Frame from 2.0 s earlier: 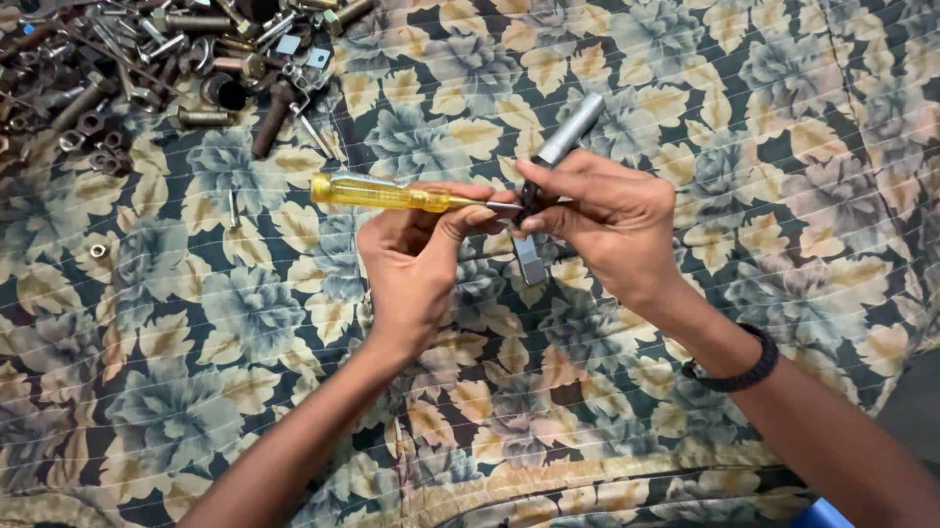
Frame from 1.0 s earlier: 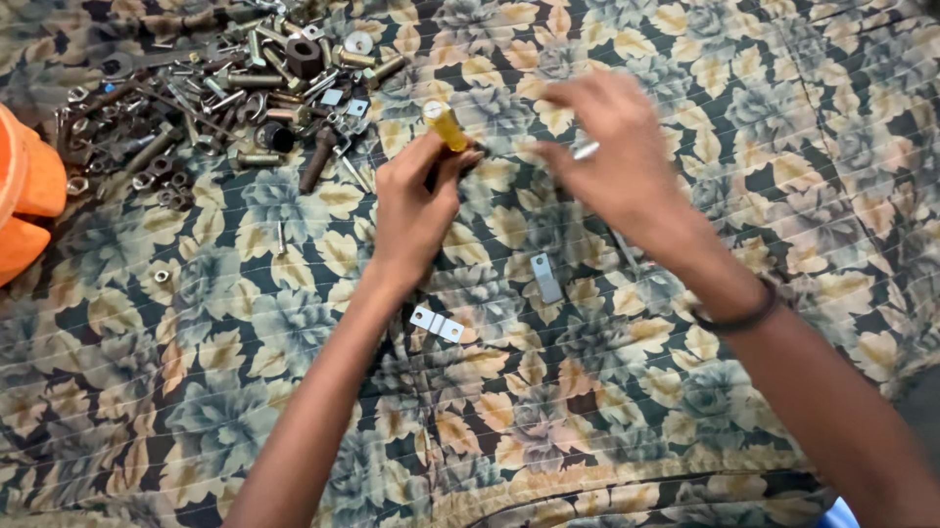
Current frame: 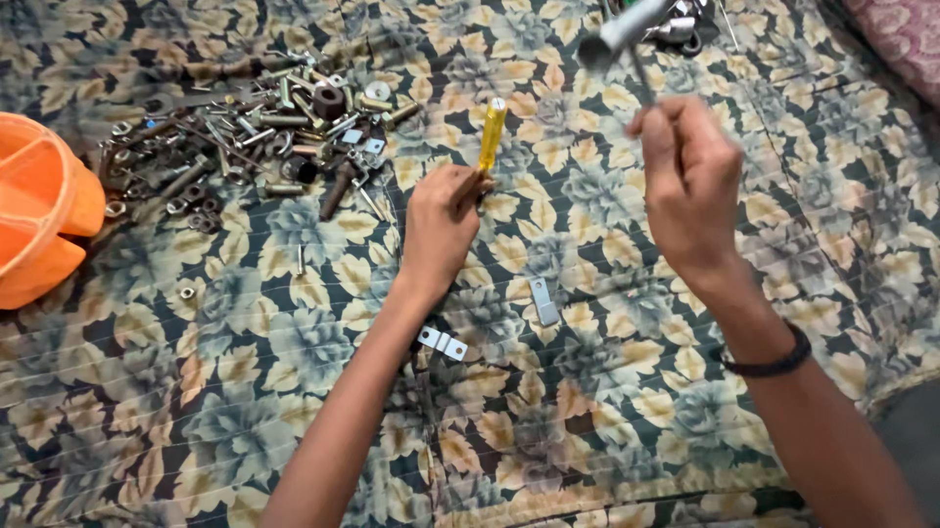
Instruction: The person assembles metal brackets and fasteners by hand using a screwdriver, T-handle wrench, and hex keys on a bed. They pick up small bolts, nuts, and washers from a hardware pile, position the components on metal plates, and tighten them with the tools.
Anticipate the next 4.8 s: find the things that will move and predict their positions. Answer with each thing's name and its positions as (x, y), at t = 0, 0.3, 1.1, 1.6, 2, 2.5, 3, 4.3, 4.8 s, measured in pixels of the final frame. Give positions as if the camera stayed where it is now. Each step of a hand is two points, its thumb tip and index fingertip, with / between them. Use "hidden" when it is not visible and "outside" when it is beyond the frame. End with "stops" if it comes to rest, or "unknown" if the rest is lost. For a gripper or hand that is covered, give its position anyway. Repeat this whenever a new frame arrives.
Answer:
yellow-handled screwdriver: (489, 144) (485, 141) (476, 135) (475, 140) (464, 132) (498, 155) (497, 149) (487, 165) (493, 152)
silver T-handle socket wrench: (632, 44) (537, 66) (530, 130) (589, 31) (643, 42) (626, 30) (612, 88) (554, 127) (649, 127)
right hand: (651, 117)/(638, 133) (596, 115)/(599, 132) (569, 157)/(576, 148) (614, 99)/(611, 121) (642, 77)/(625, 106) (636, 99)/(617, 121) (603, 174)/(588, 173) (575, 192)/(572, 191) (613, 182)/(602, 181)

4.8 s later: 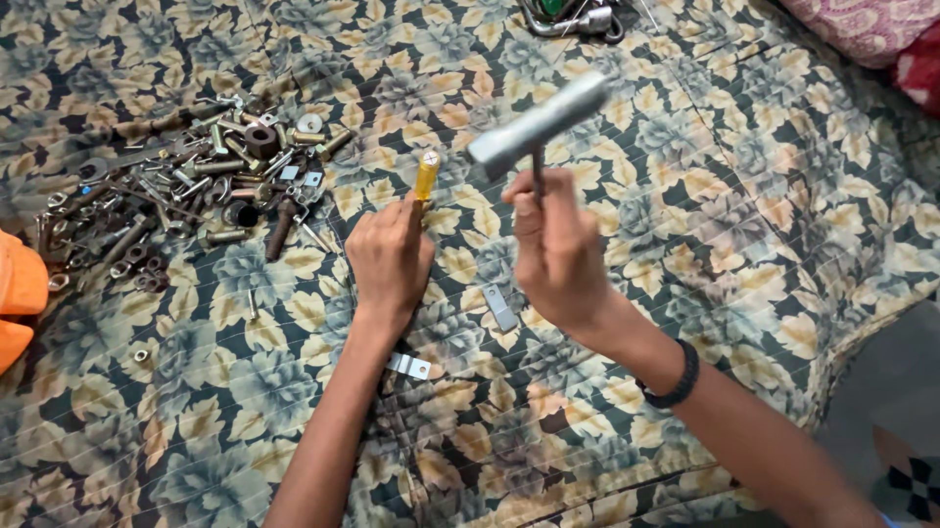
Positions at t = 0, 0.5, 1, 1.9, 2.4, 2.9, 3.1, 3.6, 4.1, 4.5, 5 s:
yellow-handled screwdriver: (425, 179) (338, 173) (365, 171) (443, 226) (438, 193) (434, 182) (432, 181) (442, 152) (404, 179) (394, 183) (338, 163)
silver T-handle socket wrench: (538, 139) (529, 166) (526, 185) (517, 179) (517, 179) (517, 179) (517, 179) (517, 179) (517, 179) (509, 186) (516, 179)
small black bracket: hidden (413, 205) (461, 201) (520, 223) (529, 215) (529, 224) (527, 223) (471, 215) (393, 208) (395, 201) (391, 200)
left hand: (415, 228)/(416, 201) (393, 191)/(402, 195) (444, 194)/(447, 189) (509, 244)/(512, 230) (510, 235)/(510, 207) (509, 231)/(511, 209) (508, 228)/(511, 208) (485, 226)/(493, 201) (410, 203)/(398, 196) (401, 204)/(396, 199) (385, 189)/(390, 192)
right hand: (523, 193)/(516, 193) (547, 198)/(552, 202) (524, 215)/(526, 181) (525, 254)/(531, 227) (527, 249)/(537, 224) (527, 250)/(547, 233) (529, 251)/(548, 233) (579, 217)/(564, 175) (548, 242)/(579, 217) (550, 233)/(562, 223) (553, 202)/(564, 212)

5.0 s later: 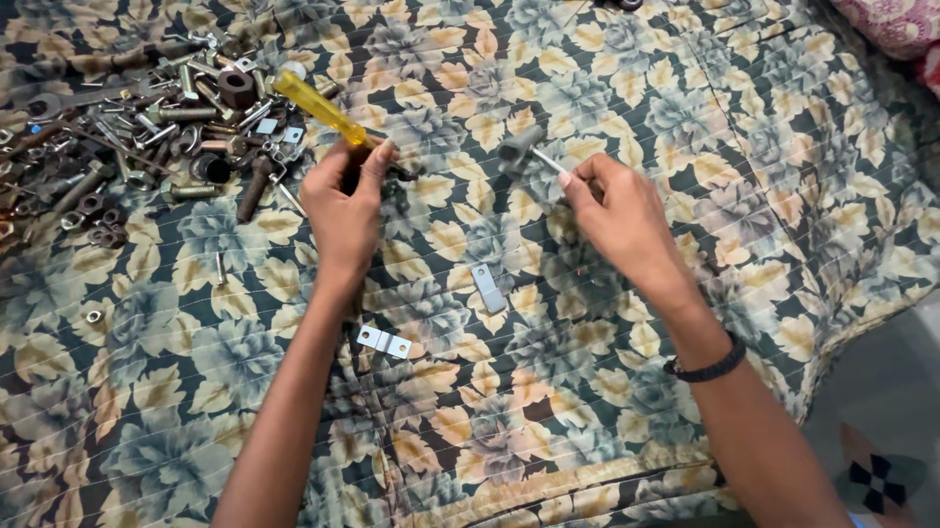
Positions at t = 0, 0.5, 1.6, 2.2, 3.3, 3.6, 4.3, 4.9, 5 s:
yellow-handled screwdriver: (331, 114) (347, 118) (358, 109) (414, 150) (551, 111) (562, 95) (591, 52) stops
silver T-handle socket wrench: (535, 151) (544, 130) (564, 133) (569, 158) (569, 158) (569, 158) (571, 150) stops
small black bracket: (399, 170) (413, 183) (476, 230) stops
black ring bushing: (211, 169) (211, 169) (211, 169) (211, 169) (211, 169) (211, 169) (262, 167) (306, 166) (349, 171)
left hand: (383, 149)/(388, 153) (407, 156)/(397, 159) (384, 154)/(364, 157) (397, 179)/(385, 171) (451, 197)/(445, 159) (439, 199)/(425, 169) (238, 181)/(201, 146) (308, 178)/(323, 151) (337, 194)/(353, 160)
right hand: (567, 178)/(577, 189) (579, 159)/(574, 195) (587, 157)/(599, 149) (490, 216)/(454, 195) (557, 131)/(551, 107) outside (572, 161)/(602, 99) (578, 164)/(614, 118) (583, 167)/(612, 155)

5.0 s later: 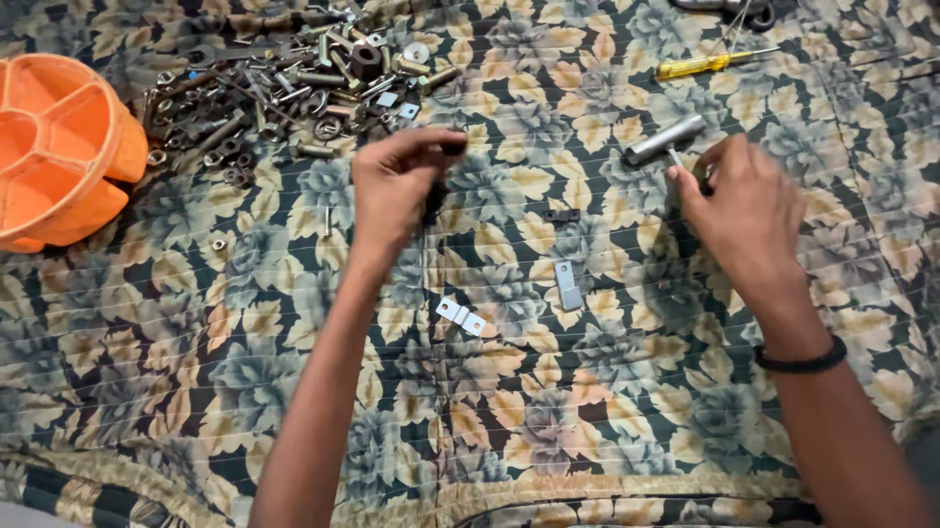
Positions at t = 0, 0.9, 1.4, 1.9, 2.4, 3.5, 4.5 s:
silver T-handle socket wrench: (671, 151) (663, 152) (625, 155) (578, 184) (576, 197) hidden (694, 103)
black ring bushing: (452, 145) (522, 180) (537, 169) (555, 180) (555, 182) hidden hidden
left hand: (435, 167)/(456, 136) (527, 197)/(524, 163) (541, 187)/(531, 157) (565, 202)/(552, 165) (562, 204)/(559, 164) (514, 155)/(492, 106) (529, 171)/(533, 153)
right hand: (676, 175)/(710, 166) (675, 178)/(684, 179) (625, 187)/(615, 215) (590, 216)/(587, 245) (588, 221)/(587, 250) outside (707, 127)/(705, 128)

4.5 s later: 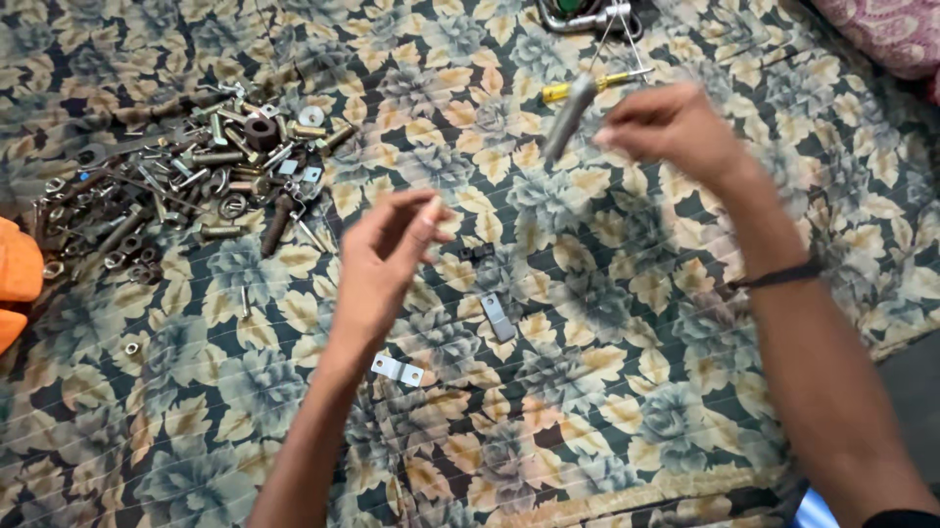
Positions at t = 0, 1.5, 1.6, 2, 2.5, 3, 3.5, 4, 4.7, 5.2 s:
silver T-handle socket wrench: (576, 122) (348, 200) (347, 199) (378, 202) (409, 213) (428, 190) (399, 196) stops
thin silver bolt: (310, 235) (310, 235) (310, 235) (310, 235) (310, 235) (310, 235) (300, 215) (293, 210) (295, 198) (286, 205)
left hand: (433, 211)/(438, 191) (319, 195)/(344, 213) (320, 193)/(345, 211) (377, 202)/(379, 203) (249, 202)/(223, 192) (232, 273)/(216, 292) (321, 220)/(299, 231) (301, 225)/(274, 192) (304, 189)/(296, 178) (315, 194)/(307, 179)
right hand: (602, 137)/(601, 138) (770, 16)/outside (731, 35)/(727, 23) (572, 127)/(574, 123) (483, 241)/(491, 222) (500, 181)/(515, 175) (473, 212)/(483, 209) stops

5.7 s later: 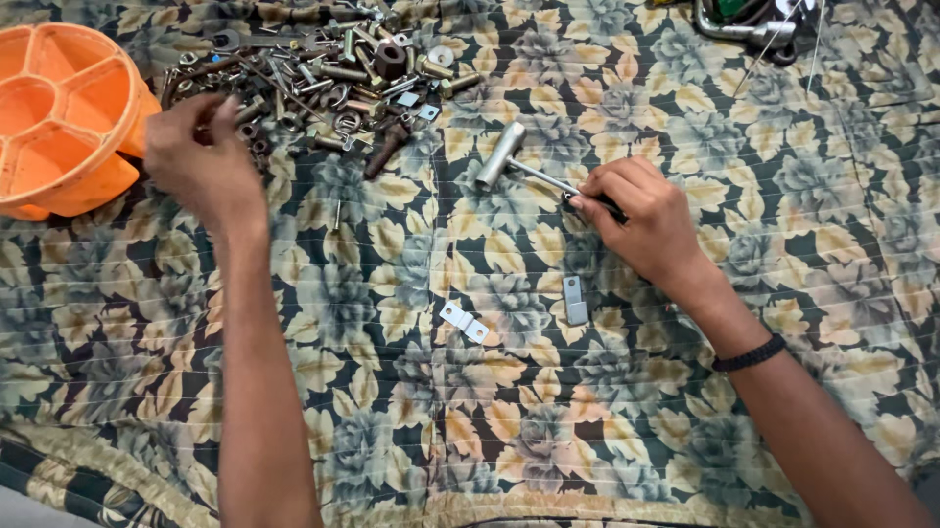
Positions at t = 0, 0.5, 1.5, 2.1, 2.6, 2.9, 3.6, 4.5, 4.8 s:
silver T-handle socket wrench: (514, 163) (554, 183) (572, 182) (572, 182) (565, 188) (657, 116) (673, 123) (653, 144) (653, 145)
small black bracket: (584, 212) (584, 212) (584, 212) (584, 212) (584, 212) (584, 212) hidden (559, 215) (561, 213)
long rusty nail: (286, 92) (399, 116) (652, 168) (641, 177) hidden hidden hidden (556, 194) (532, 182)
left hand: (227, 107)/(216, 105) (320, 135)/(307, 131) (582, 233)/(588, 219) (601, 252)/(606, 236) (514, 160)/(514, 147) (543, 103)/(536, 108) (581, 239)/(562, 201) (557, 210)/(554, 198) (575, 186)/(566, 181)
right hand: (576, 201)/(591, 196) (628, 176)/(632, 166) (681, 149)/(649, 134) (649, 168)/(633, 168) (621, 195)/(628, 192) (697, 146)/(710, 149) (708, 155)/(721, 160) (689, 172)/(704, 172) (690, 172)/(705, 172)

